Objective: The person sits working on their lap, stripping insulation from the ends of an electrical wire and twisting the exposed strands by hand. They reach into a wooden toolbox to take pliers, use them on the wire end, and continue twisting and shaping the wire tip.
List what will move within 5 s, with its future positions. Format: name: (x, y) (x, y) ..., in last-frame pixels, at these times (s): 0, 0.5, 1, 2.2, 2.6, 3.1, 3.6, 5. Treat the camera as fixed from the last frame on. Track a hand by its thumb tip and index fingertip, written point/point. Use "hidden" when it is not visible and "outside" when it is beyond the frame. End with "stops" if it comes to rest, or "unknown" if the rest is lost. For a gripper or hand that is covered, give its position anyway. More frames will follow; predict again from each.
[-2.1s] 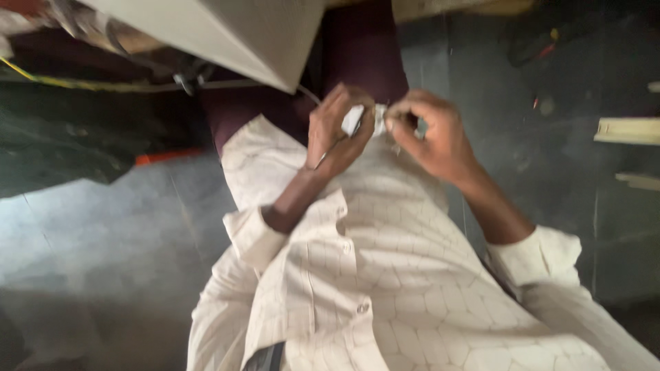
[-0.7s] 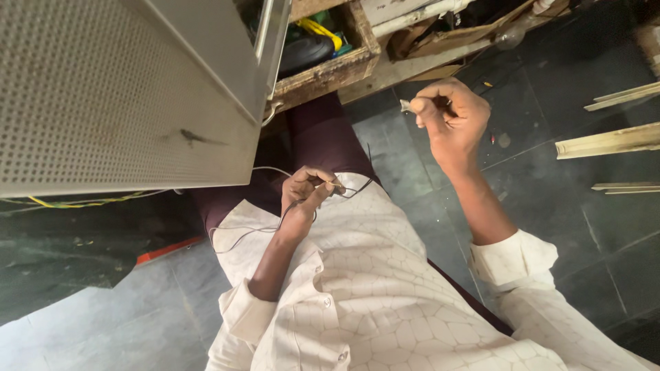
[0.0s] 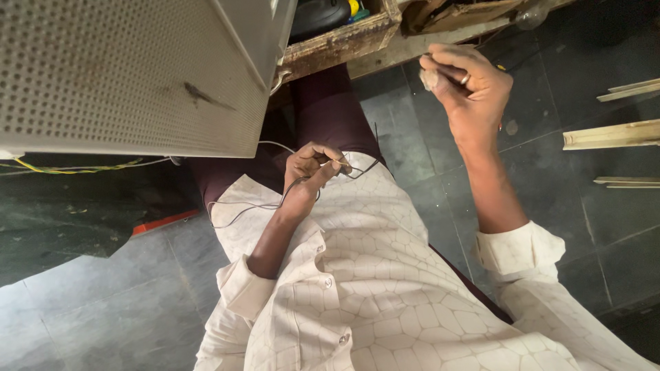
grey electrical cable: (289, 149) (290, 150) (288, 156) (295, 170) (286, 174) (287, 173) (285, 173) (282, 175)
thin black wire: (258, 206) (259, 206) (256, 210) (261, 219) (264, 213) stops
wooden tool drawer: (330, 36) (330, 36) (327, 41) (265, 124) stops
green-handled wire stripper: hidden hidden hidden hidden hidden hidden (355, 91) (373, 199)
blue-handled pliers: hidden hidden hidden (336, 109) (336, 109) (336, 109) (331, 94) (334, 111)
left hand: (337, 163)/(337, 159) (340, 162)/(340, 159) (343, 171)/(345, 167) (339, 175)/(342, 176) (336, 174)/(339, 179) (336, 169)/(341, 169) (331, 163)/(336, 169) (340, 164)/(342, 159)
right hand: (432, 77)/(438, 61) (442, 79)/(444, 27) (361, 53)/(360, 27) (347, 125)/(341, 99) (376, 58)/(362, 49) (369, 96)/(350, 95) (347, 117)/(349, 82) (372, 216)/(355, 206)

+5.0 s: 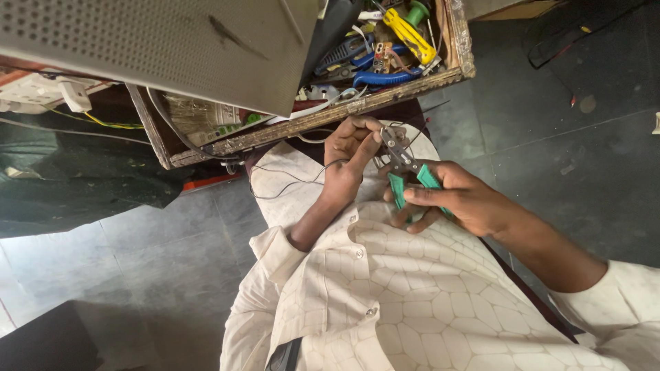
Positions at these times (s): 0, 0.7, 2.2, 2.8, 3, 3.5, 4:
right hand: (406, 192)/(389, 180) (407, 191)/(389, 183) (395, 186)/(404, 188) (426, 196)/(397, 167) (420, 195)/(395, 181) (426, 199)/(396, 188) (419, 196)/(395, 190)

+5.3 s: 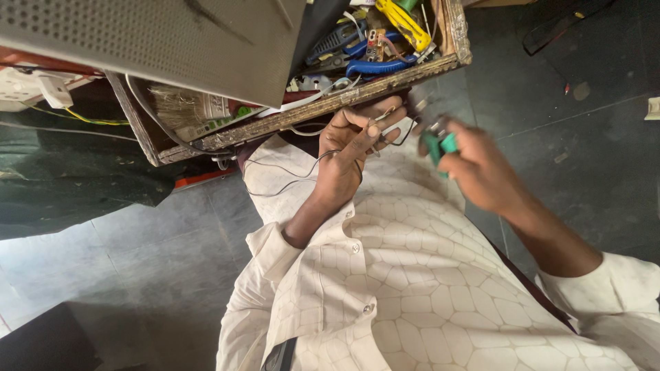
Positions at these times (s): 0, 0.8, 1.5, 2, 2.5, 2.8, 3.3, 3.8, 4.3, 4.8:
grey electrical cable: (311, 134) (310, 134) (382, 131) (403, 126) (376, 131) (329, 120) (452, 120) (382, 147) (396, 149) (386, 160)
thin black wire: (297, 177) (295, 176) (302, 176) (302, 177) (301, 188) (300, 181) (366, 131) (364, 154) (361, 93) (348, 67)
green-handled wire stripper: (436, 137) (407, 3) (422, 16) stops
left hand: (373, 129)/(368, 126) (378, 133)/(376, 128) (397, 146)/(389, 114) (373, 136)/(389, 106) (387, 120)/(377, 102) (402, 130)/(390, 93) (311, 162)/(333, 167) (385, 181)/(394, 113) (322, 155)/(306, 104) (369, 118)/(369, 112)
right hand: (444, 159)/(425, 147) (410, 10)/(416, 0) (401, 121)/(404, 116) (424, 113)/(422, 111) (425, 140)/(412, 131) (404, 170)/(400, 172) (582, 53)/(577, 61) (478, 118)/(469, 123) (496, 70)/(487, 66) (430, 82)/(425, 89)

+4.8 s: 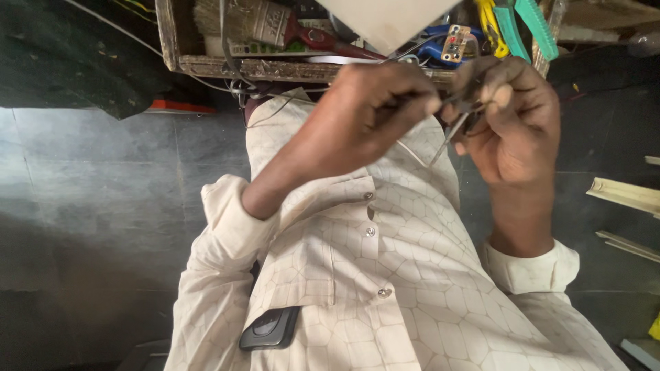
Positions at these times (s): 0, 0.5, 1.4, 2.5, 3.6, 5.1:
grey electrical cable: (418, 157) (414, 119) hidden (438, 147) stops
thin black wire: (428, 46) (423, 69) (428, 45) (437, 47) (428, 49) (442, 80)
green-handled wire stripper: (521, 23) (521, 23) (521, 23) (524, 101) (432, 126) (486, 16)
left hand: (434, 108)/(432, 102) (412, 83)/(409, 86) (419, 71)/(420, 73) (423, 78)/(434, 67) (413, 92)/(428, 80) (425, 108)/(430, 103)
right hand: (500, 94)/(488, 100) (366, 191)/(361, 157) (459, 153)/(423, 145) (490, 109)/(480, 91) (417, 132)/(409, 127) (469, 37)/outside

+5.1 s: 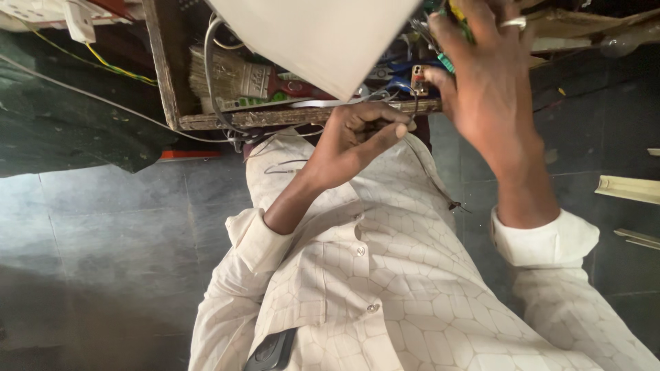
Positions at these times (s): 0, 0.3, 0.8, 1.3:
thin black wire: (415, 106) (434, 102) (557, 84) (562, 136)
green-handled wire stripper: (441, 49) (442, 78) stops
left hand: (403, 132)/(408, 127) (405, 147)/(401, 131) (413, 175)/(415, 172) (412, 189)/(423, 174)
right hand: (430, 68)/(437, 30) (489, 80)/(481, 79) outside/(635, 92) (558, 144)/(542, 151)

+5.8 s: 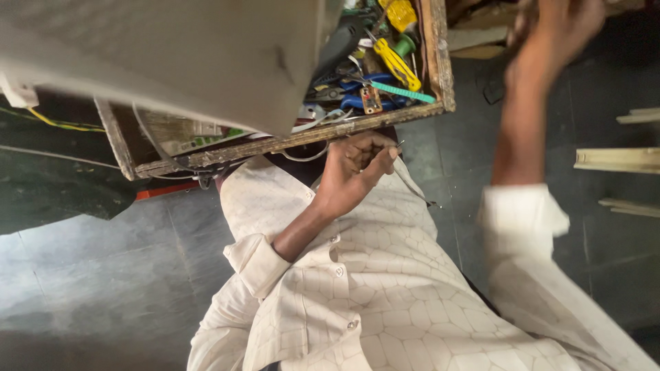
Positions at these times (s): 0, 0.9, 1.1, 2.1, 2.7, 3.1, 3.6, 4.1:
grey electrical cable: (404, 180) (405, 177) (405, 178) (403, 181) (396, 167) (407, 182) (404, 181) (402, 178)
left hand: (393, 154)/(396, 153) (397, 151)/(400, 161) (398, 151)/(398, 159) (385, 152)/(383, 166) (393, 156)/(388, 173) (392, 164)/(383, 180) (386, 155)/(381, 174) (398, 154)/(399, 157)
right hand: outside (414, 144)/(411, 142) (409, 148)/(406, 141) (412, 151)/(405, 147) (398, 156)/(401, 145) (418, 139)/(425, 134) (408, 162)/(401, 138) (414, 148)/(424, 125)

